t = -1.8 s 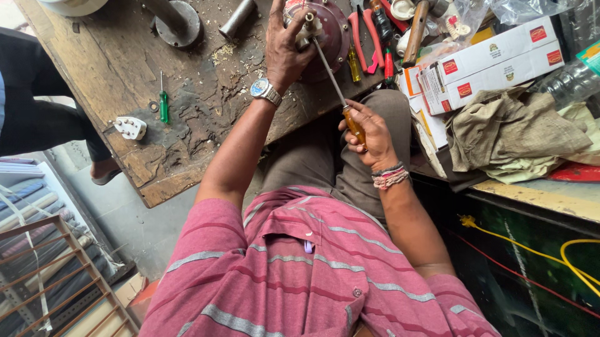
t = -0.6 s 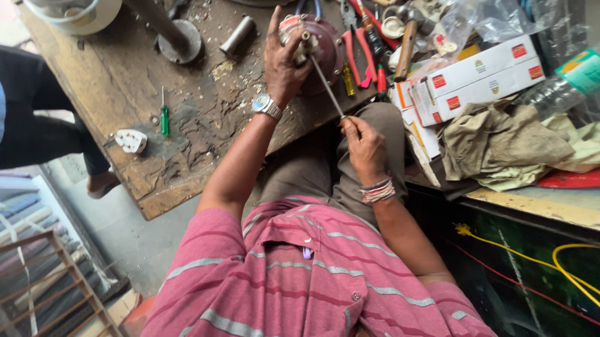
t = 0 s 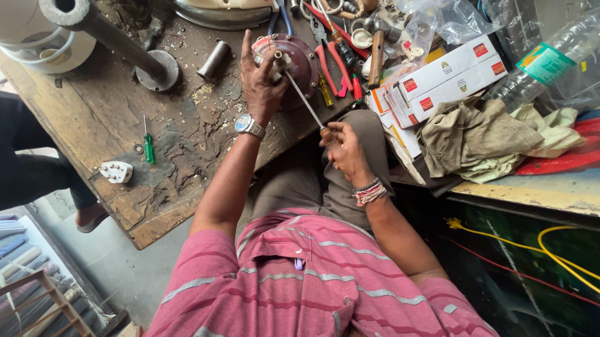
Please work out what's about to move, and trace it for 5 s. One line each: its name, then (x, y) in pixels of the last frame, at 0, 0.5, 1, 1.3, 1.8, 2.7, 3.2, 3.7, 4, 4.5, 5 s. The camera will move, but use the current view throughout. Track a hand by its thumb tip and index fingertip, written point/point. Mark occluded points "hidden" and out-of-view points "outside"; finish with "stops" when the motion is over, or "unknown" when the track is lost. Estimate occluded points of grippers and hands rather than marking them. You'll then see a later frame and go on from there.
long screwdriver with amber handle: (317, 120) (318, 118) (319, 119) (316, 120) (311, 124) (309, 123) (307, 126) (310, 123) (304, 126) stops
left hand: (292, 78)/(281, 48) (293, 77)/(279, 47) (294, 76)/(279, 49) (292, 78)/(277, 50) (292, 79)/(277, 53) (287, 80)/(274, 54) (289, 78)/(275, 56) (285, 79)/(276, 56) (287, 77)/(275, 57) stops
right hand: (323, 138)/(331, 129) (323, 138)/(337, 130) (330, 134)/(335, 132) (324, 140)/(337, 134) (328, 134)/(322, 140) (333, 134)/(318, 139) (322, 144)/(326, 141) (324, 139)/(330, 134) (320, 145)/(327, 141) (323, 138)/(321, 137) (324, 139)/(320, 137)

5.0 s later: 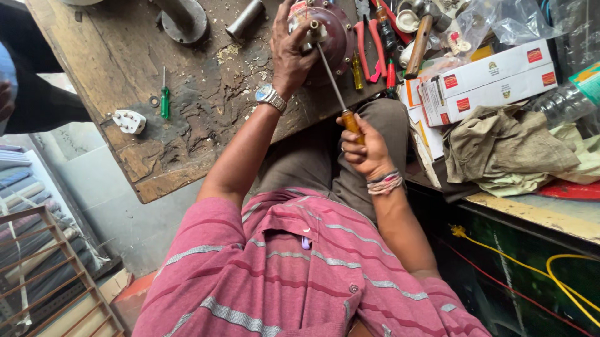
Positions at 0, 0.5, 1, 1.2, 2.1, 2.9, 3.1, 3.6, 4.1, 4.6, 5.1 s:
long screwdriver with amber handle: (341, 102) (334, 100) (340, 99) (342, 99) (378, 65) (377, 30) stops
round maroon fan motor with wires: (319, 40) (316, 38) (316, 38) (319, 39) (311, 42) (310, 49) (327, 47) (368, 46) (359, 37) (333, 18) (322, 33)
left hand: (325, 49)/(319, 25) (323, 45)/(315, 21) (320, 45)/(315, 21) (322, 46)/(317, 22) (301, 42)/(281, 7) (314, 33)/outside (330, 35)/outside (363, 7)/outside outside outside (328, 6)/outside
right hand: (353, 120)/(348, 117) (347, 119)/(349, 116) (353, 116)/(349, 113) (346, 118)/(353, 110) (375, 91)/(386, 77) (350, 101)/(350, 89) (333, 111)/(327, 100) (333, 70)/(385, 19) (338, 101)/(322, 146) (436, 114)/(395, 128) (317, 156)/(327, 72)

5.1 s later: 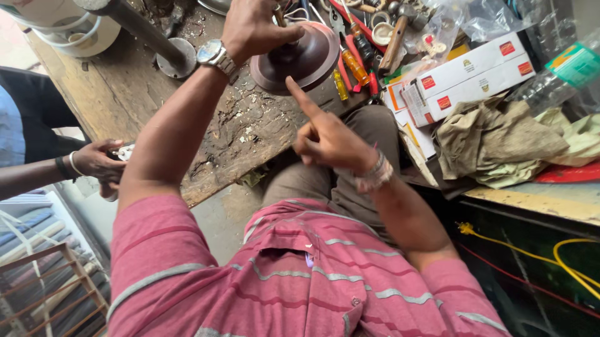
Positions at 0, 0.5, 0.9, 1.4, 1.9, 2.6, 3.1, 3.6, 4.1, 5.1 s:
round maroon fan motor with wires: (295, 56) (296, 58) (296, 63) (297, 73) (299, 77) (295, 76) (292, 69) stops
left hand: (299, 32)/(283, 9) (299, 36)/(286, 6) (301, 48)/(286, 5) (305, 69)/(297, 31) (301, 78)/(303, 40) (291, 75)/(309, 30) (293, 84)/(278, 41) (289, 105)/(282, 86) (287, 70)/(284, 53) (300, 96)/(296, 87)
right hand: (298, 168)/(298, 90) (328, 138)/(360, 94) (321, 147)/(338, 108) (323, 138)/(334, 107) (325, 136)/(333, 107) (327, 133)/(331, 115) (332, 122)/(338, 104) (308, 72)/(308, 63) (308, 84)/(310, 80) (326, 85)/(320, 78)

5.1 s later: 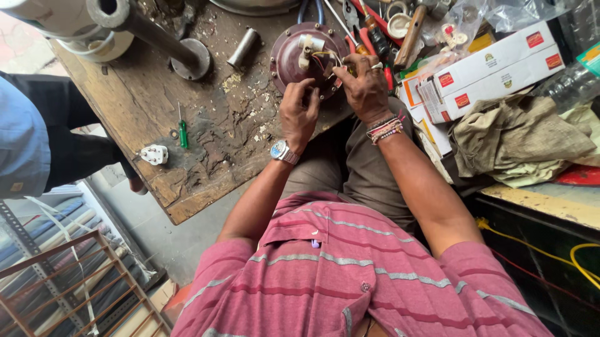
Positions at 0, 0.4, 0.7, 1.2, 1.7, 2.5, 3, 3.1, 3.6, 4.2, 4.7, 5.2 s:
round maroon fan motor with wires: (307, 61) (303, 62) (305, 64) (305, 62) (303, 62) (306, 62) (305, 61) (305, 62) (299, 67) (296, 73) (303, 66) (302, 61)
left hand: (316, 91)/(312, 81) (315, 65)/(318, 77) (309, 76)/(311, 76) (308, 80)/(311, 77) (310, 80)/(313, 78) (300, 73)/(304, 74) (308, 75)/(309, 82) (305, 73)/(311, 84) (304, 74)/(303, 77) (149, 78)/(134, 77) (178, 100)/(171, 100) (304, 82)/(304, 68)
right hand: (344, 77)/(338, 70) (339, 77)/(337, 71) (333, 79)/(333, 72) (317, 80)/(314, 75) (318, 79)/(314, 72) (317, 75)/(311, 70) (316, 76)/(312, 71) (316, 76)/(312, 72) (314, 76)/(309, 72) (311, 80)/(310, 76) (316, 77)/(313, 73) (314, 72)/(313, 68)

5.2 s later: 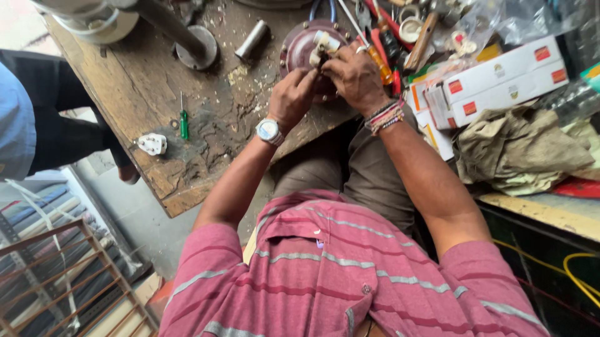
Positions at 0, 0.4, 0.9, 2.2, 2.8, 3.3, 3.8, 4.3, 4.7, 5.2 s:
left hand: (316, 80)/(317, 66) (315, 74)/(314, 70) (312, 78)/(312, 68) (313, 81)/(314, 66) (314, 71)/(316, 85) (323, 64)/(325, 54) (343, 54)/(346, 53) (341, 57)/(341, 54) (339, 54)/(343, 51) (341, 53)/(344, 47)
right hand: (326, 71)/(325, 67) (324, 73)/(322, 68) (325, 73)/(322, 67) (326, 72)/(323, 68) (354, 59)/(356, 52) (347, 54)/(350, 48) (354, 66)/(355, 70) (367, 72)/(365, 69) (353, 52)/(353, 48) (348, 55)/(348, 48)

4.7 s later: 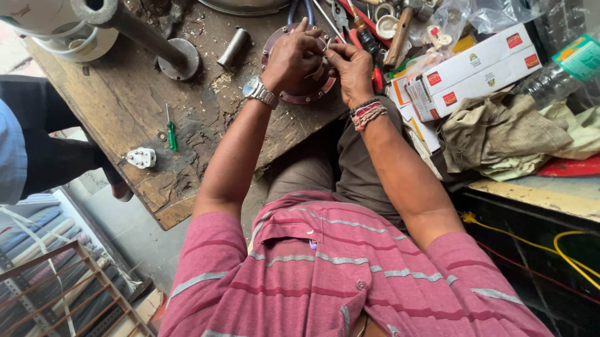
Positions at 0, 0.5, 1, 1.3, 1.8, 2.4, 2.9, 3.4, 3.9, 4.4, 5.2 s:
left hand: (318, 55)/(321, 52) (319, 54)/(322, 49) (319, 58)/(328, 41) (320, 61)/(323, 53) (319, 59)/(321, 52) (319, 60)/(320, 53) (317, 63)/(319, 54) (319, 59)/(321, 53) (319, 59)/(319, 54) (317, 63)/(319, 55) (306, 77)/(310, 63)
right hand: (331, 52)/(331, 49) (327, 56)/(326, 49) (326, 56)/(329, 54) (330, 53)/(330, 58) (331, 59)/(330, 50) (331, 62)/(331, 51) (327, 60)/(334, 54) (332, 59)/(335, 55) (325, 61)/(333, 60) (323, 62)/(329, 63) (314, 67)/(315, 69)

